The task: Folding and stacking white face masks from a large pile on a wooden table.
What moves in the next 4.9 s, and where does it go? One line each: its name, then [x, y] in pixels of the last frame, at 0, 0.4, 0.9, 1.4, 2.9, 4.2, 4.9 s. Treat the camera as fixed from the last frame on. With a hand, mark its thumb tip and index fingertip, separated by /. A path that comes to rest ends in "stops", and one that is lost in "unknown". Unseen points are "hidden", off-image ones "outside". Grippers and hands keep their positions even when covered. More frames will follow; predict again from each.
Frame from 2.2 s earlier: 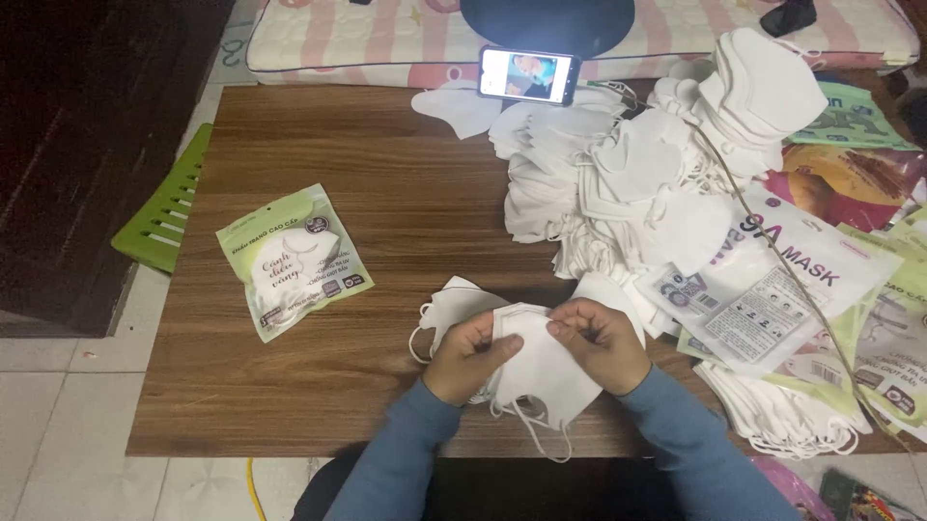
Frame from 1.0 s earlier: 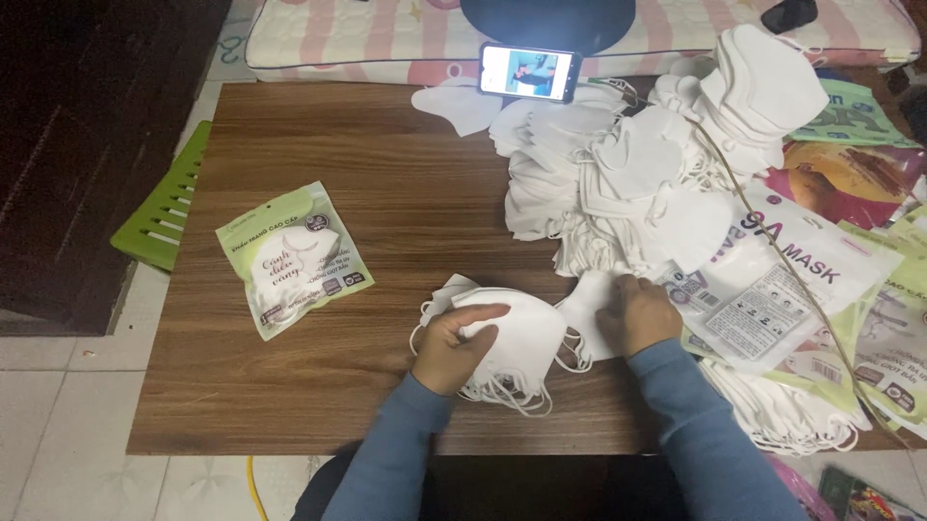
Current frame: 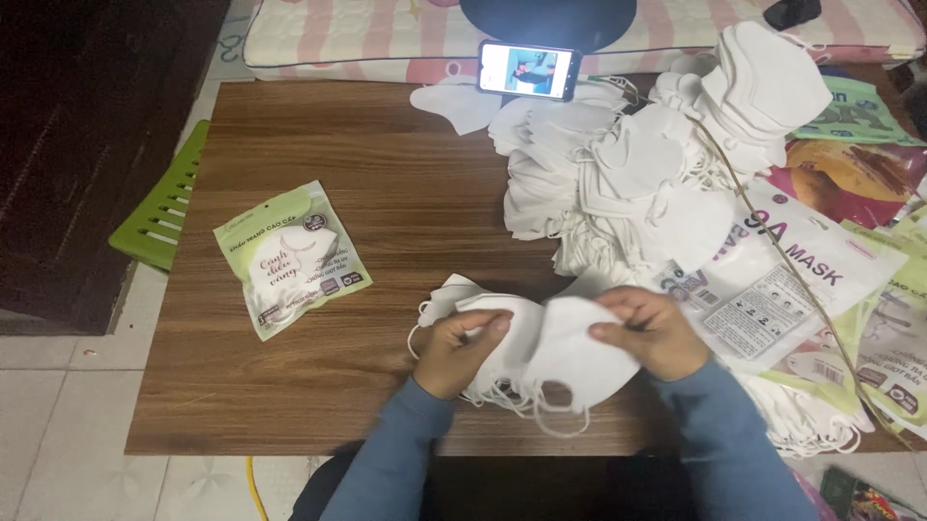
white face mask: [582, 355] [542, 372] hidden hidden hidden hidden hidden
white face mask: hidden [592, 294] [588, 314] [606, 330] [545, 371] hidden hidden
white face mask: hidden hidden hidden hidden hidden [577, 316] [530, 321]
left hand: [511, 320]/[514, 313] [528, 332]/[532, 327] [470, 301]/[470, 301] [472, 302]/[471, 303] [519, 327]/[526, 327] [477, 302]/[479, 301] [477, 303]/[477, 301]
right hand: [588, 330]/[587, 302] [546, 353]/[544, 328] [595, 308]/[628, 278] [617, 309]/[612, 304] [541, 341]/[540, 334] [621, 301]/[625, 260] [576, 302]/[576, 276]

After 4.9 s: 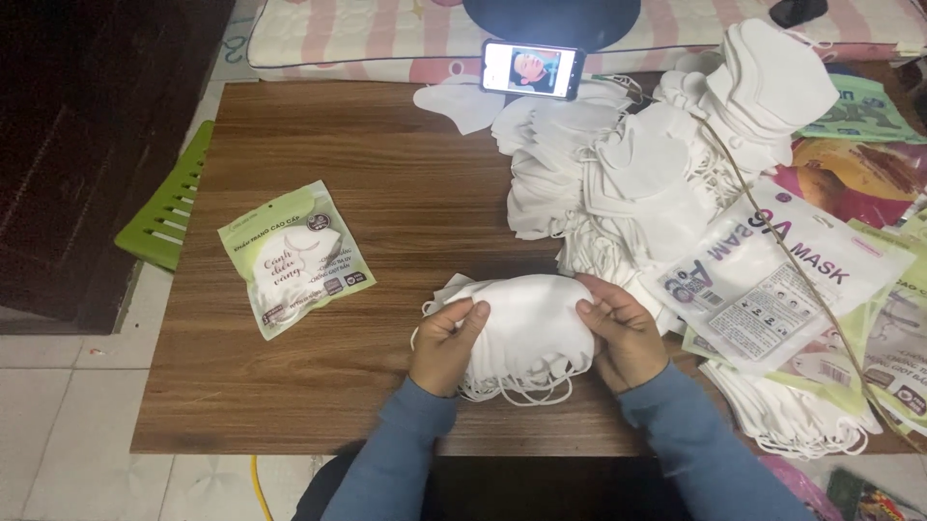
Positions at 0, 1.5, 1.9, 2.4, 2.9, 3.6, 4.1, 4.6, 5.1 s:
stack of white masks: [514, 336] [390, 263] [356, 261] [374, 273] [493, 323] [493, 332] [512, 341] stops
small pile of white masks: [453, 323] [453, 323] [453, 323] [473, 370] [593, 300] stops
white face mask: hidden hidden hidden hidden hidden [557, 340] [530, 344] [532, 348] hidden
left hand: [480, 303]/[480, 301] [340, 265]/[346, 260] [301, 266]/[307, 260] [320, 270]/[331, 267] [459, 299]/[461, 296] [481, 309]/[486, 304] [493, 319]/[498, 311] [501, 322]/[502, 315] [489, 316]/[490, 312]
right hand: [579, 303]/[579, 276] outside/[553, 512] [479, 328]/[514, 299] [477, 360]/[495, 313] [610, 296]/[627, 255] [577, 316]/[578, 309] [550, 324]/[553, 316] [545, 326]/[549, 320] [608, 298]/[619, 264]

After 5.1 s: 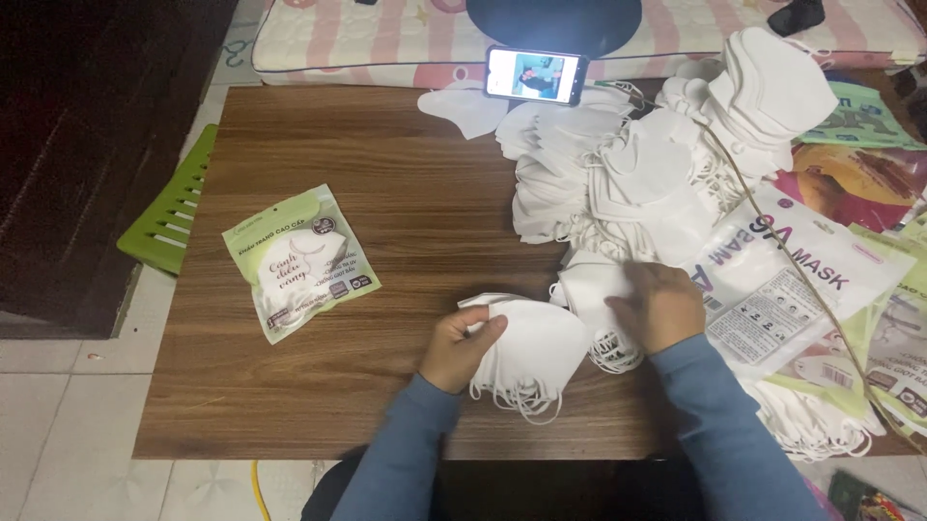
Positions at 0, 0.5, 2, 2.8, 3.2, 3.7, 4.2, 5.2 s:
stack of white masks: hidden hidden [538, 335] [527, 334] [524, 334] [521, 337] [516, 333] [524, 338]
white face mask: hidden [613, 287] [538, 335] hidden hidden hidden hidden hidden
white face mask: hidden hidden hidden hidden hidden [600, 296] [598, 339] hidden
left hand: [499, 317]/[499, 313] [507, 308]/[498, 305] [521, 329]/[511, 287] [512, 325]/[513, 308] [511, 322]/[512, 308] [505, 324]/[507, 308] [502, 313]/[505, 304] [504, 311]/[504, 310]
right hand: [615, 300]/[626, 266] [628, 290]/[642, 278] [547, 339]/[552, 315] [605, 300]/[614, 262] [627, 285]/[620, 271] [627, 276]/[627, 264] [608, 300]/[604, 287] [617, 294]/[628, 265]

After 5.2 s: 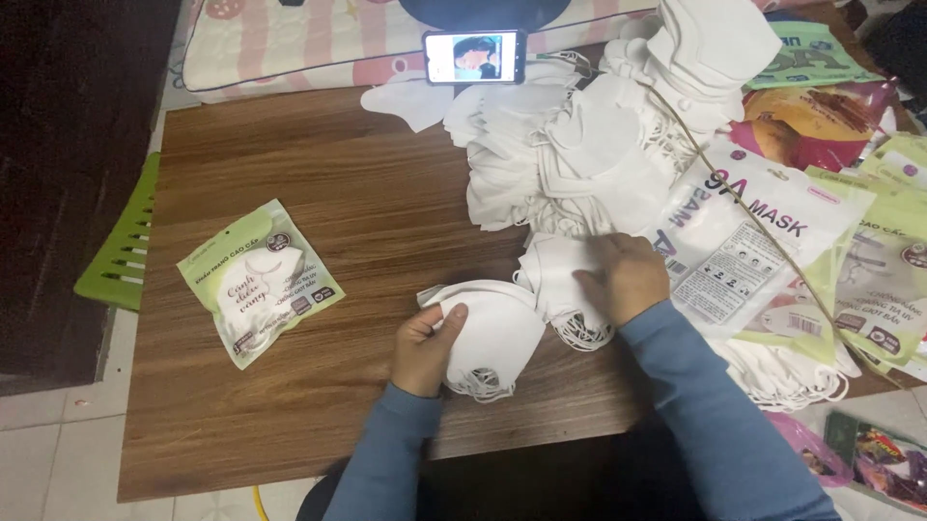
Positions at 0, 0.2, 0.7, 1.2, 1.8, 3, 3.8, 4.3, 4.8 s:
white face mask: hidden [567, 280] [546, 329] [509, 340] hidden hidden hidden hidden hidden
left hand: [468, 306]/[470, 304] [466, 306]/[469, 303] [468, 306]/[474, 306] [478, 309]/[488, 310] [470, 307]/[480, 307] [460, 303]/[469, 300] [457, 302]/[467, 299] [455, 301]/[463, 297] [445, 295]/[452, 292]
right hand: [584, 272]/[592, 240] [585, 265]/[588, 247] [553, 291]/[552, 282] [516, 312]/[515, 305] [532, 287]/[535, 272] [533, 292]/[535, 288] [524, 287]/[533, 269] [574, 267]/[576, 245] [602, 264]/[596, 250]

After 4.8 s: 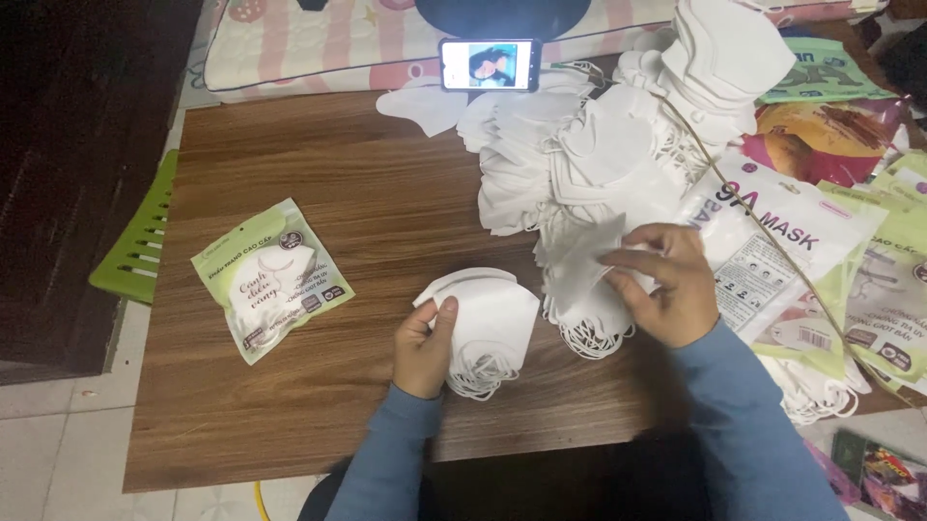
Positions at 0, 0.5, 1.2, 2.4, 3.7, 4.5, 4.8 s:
stack of white masks: [490, 324] [491, 336] [503, 341] [506, 340] [495, 345] [508, 343] [514, 349]
white face mask: [582, 263] [531, 338] [523, 353] hidden hidden hidden hidden
white face mask: hidden hidden hidden [581, 286] [533, 341] [517, 338] [519, 343]
left hand: [455, 297]/[461, 294] [473, 307]/[481, 304] [492, 320]/[500, 317] [479, 313]/[484, 310] [482, 309]/[492, 307] [482, 315]/[484, 294] [502, 333]/[508, 318]
right hand: [612, 270]/[607, 256] [551, 311]/[545, 303] [534, 322]/[528, 320] [600, 279]/[600, 256] [543, 305]/[539, 300] [518, 331]/[520, 296] [523, 322]/[519, 303]

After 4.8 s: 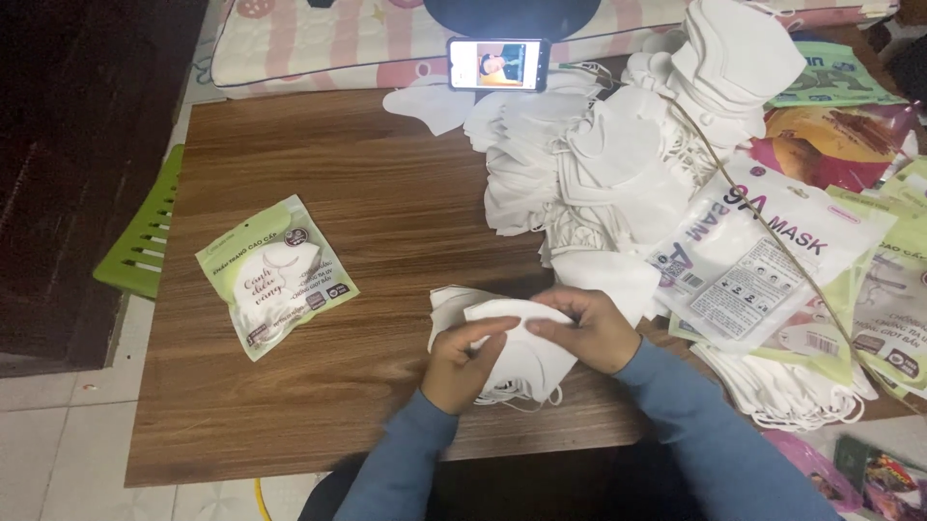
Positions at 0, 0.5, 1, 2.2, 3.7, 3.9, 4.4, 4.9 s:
stack of white masks: [519, 350] [517, 342] [512, 339] [495, 344] [510, 340] [501, 343] stops
white face mask: hidden hidden hidden hidden [602, 294] [574, 326] [581, 367] [537, 358]
left hand: [507, 334]/[513, 319] [490, 328]/[498, 311] [492, 326]/[496, 308] [491, 317]/[498, 307] [477, 312]/[481, 315] [479, 312]/[479, 316] [483, 315]/[483, 318] [500, 321]/[505, 322]
right hand: [528, 324]/[524, 304] [588, 293]/[586, 245] [593, 291]/[588, 249] [548, 327]/[547, 314] [612, 281]/[619, 248] [578, 309]/[574, 288] [572, 322]/[566, 313] [535, 323]/[533, 313]

